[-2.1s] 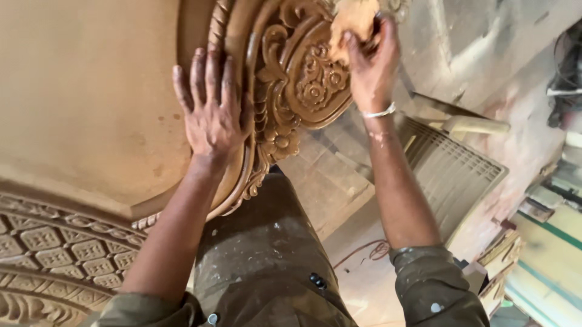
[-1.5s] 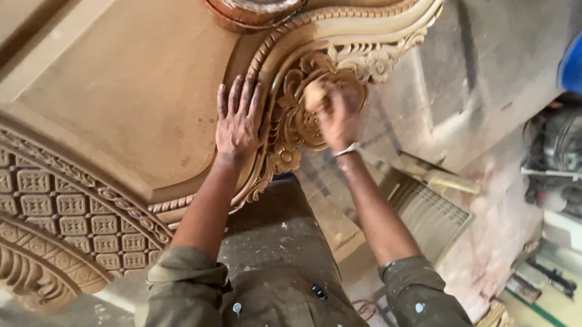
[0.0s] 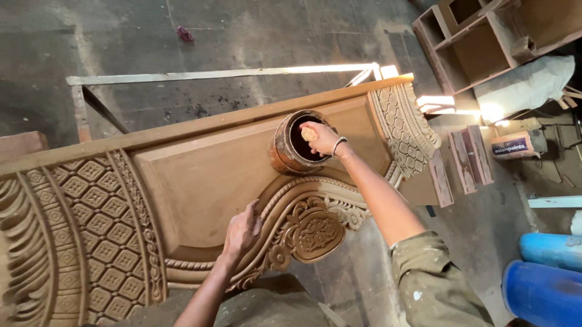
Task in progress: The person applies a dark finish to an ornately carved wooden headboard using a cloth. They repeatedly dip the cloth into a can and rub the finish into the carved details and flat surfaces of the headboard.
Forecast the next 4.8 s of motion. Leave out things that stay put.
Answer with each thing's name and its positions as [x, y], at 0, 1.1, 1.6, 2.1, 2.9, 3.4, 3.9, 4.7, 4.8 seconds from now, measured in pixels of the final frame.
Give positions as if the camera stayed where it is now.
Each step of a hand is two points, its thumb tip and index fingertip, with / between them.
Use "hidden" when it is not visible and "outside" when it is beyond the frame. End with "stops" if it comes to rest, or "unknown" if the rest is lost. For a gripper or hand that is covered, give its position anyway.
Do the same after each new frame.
crumpled orange cloth: [309, 134] [300, 143] [306, 136] [314, 156] [252, 183] [208, 234] [229, 174] [185, 225] [204, 214]
left hand: [259, 217]/[256, 199] [281, 227]/[280, 216] [281, 232]/[278, 223] [264, 245]/[265, 234] [262, 252]/[259, 240] [274, 279]/[269, 265] [251, 260]/[248, 246] [253, 271]/[251, 257] [251, 271]/[249, 256]
right hand: [311, 143]/[303, 131] [300, 149]/[300, 142] [307, 130]/[305, 117] [322, 155]/[312, 147] [259, 189]/[254, 175] [222, 242]/[205, 237] [238, 191]/[229, 179] [206, 232]/[184, 215] [229, 222]/[211, 203]

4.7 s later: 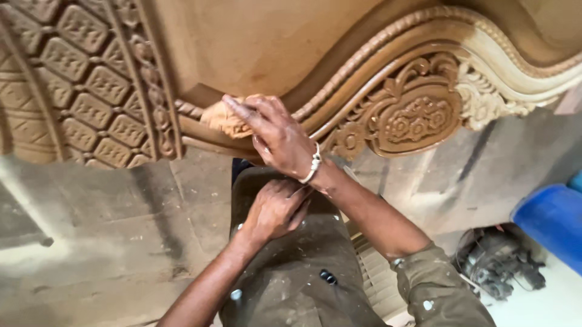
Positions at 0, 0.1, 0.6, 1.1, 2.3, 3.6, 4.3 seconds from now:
crumpled orange cloth: [231, 116] [264, 113] [340, 121] [326, 130] [310, 136] [258, 159] [202, 159]
left hand: [305, 205]/[309, 189] [302, 204]/[306, 187] [310, 204]/[313, 189] [311, 201]/[315, 186] [308, 196]/[306, 182] [298, 197]/[292, 194] [301, 198]/[297, 186]
right hand: [260, 135]/[232, 102] [298, 135]/[281, 102] [339, 132]/[352, 110] [331, 135]/[326, 119] [319, 136]/[307, 131] [275, 160]/[253, 143] [221, 150]/[197, 131]

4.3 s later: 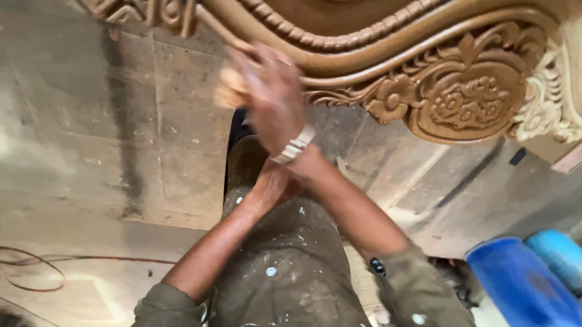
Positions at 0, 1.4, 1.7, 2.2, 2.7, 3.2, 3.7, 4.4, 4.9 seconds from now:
crumpled orange cloth: [232, 85] [536, 61] [513, 44] [534, 75] [507, 89] [462, 89] [444, 85] [425, 78] [429, 78]
left hand: [308, 168]/[308, 155] [396, 142]/[419, 126] [441, 88]/[479, 65] [442, 25]/[476, 1] [434, 39]/[469, 14] [443, 44]/[473, 21] [415, 66]/[443, 44] [409, 69]/[431, 49] [410, 68]/[434, 48]
right hand: [253, 85]/[239, 51] [538, 71]/outside [506, 60]/[551, 32] [514, 89]/[554, 64] [493, 104]/[521, 71] [460, 99]/[475, 69] [459, 75]/[457, 64] [431, 91]/[447, 60] [448, 80]/[450, 56]

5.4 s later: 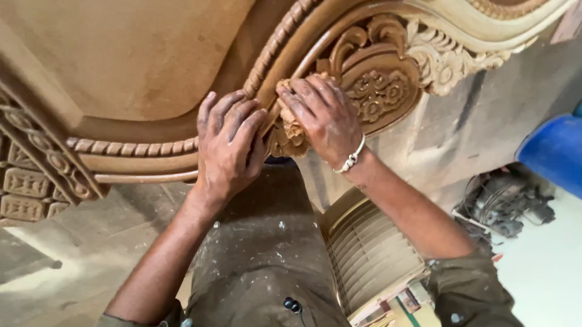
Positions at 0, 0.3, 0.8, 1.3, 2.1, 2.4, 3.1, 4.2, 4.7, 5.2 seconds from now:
crumpled orange cloth: [291, 111] [385, 18] [382, 82] [346, 93] [359, 86] [386, 72] [337, 72] [521, 60] outside outside
left hand: [263, 132]/[264, 112] [264, 134]/[266, 114] [265, 140]/[270, 116] [269, 142]/[279, 118] [279, 146]/[290, 120] [282, 147]/[293, 124] [295, 147]/[305, 126] outside outside outside
right hand: [300, 95]/[285, 84] [376, 19]/outside [383, 78]/[386, 52] [352, 80]/[338, 78] [370, 85]/[357, 65] [382, 73]/[389, 46] [336, 75]/[357, 51] [567, 45]/[519, 32] outside outside

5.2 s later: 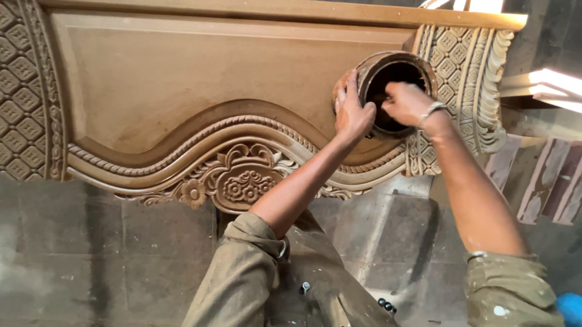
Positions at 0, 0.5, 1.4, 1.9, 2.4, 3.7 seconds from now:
crumpled orange cloth: [387, 100] [423, 117] [362, 130] [305, 92] [333, 93] [144, 109]
stained orange finish can: [387, 94] [386, 93] [425, 87] stops
left hand: [370, 104]/[351, 68] [346, 87]/[335, 77] [308, 149]/[310, 141] [304, 149]/[307, 139] [302, 152]/[305, 140] [177, 178]/[167, 167]
right hand: [385, 106]/[386, 96] [439, 118]/[429, 104] [363, 145]/[368, 127] [320, 104]/[307, 95] [333, 108]/[328, 94] [157, 128]/[140, 124]

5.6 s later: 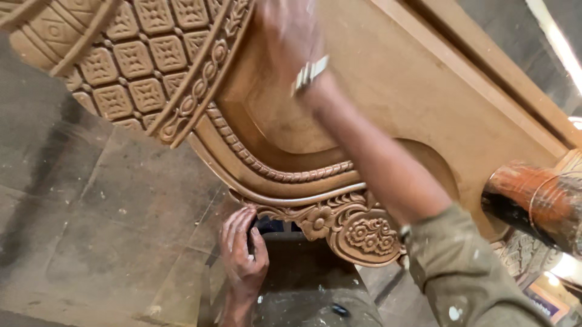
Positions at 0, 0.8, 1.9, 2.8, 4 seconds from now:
crumpled orange cloth: hidden [442, 218] [467, 274] [517, 226] [388, 260]
left hand: [254, 227]/[253, 210] [346, 255]/[359, 245] [381, 285]/[384, 272] [329, 271]/[326, 268] [340, 263]/[354, 253]

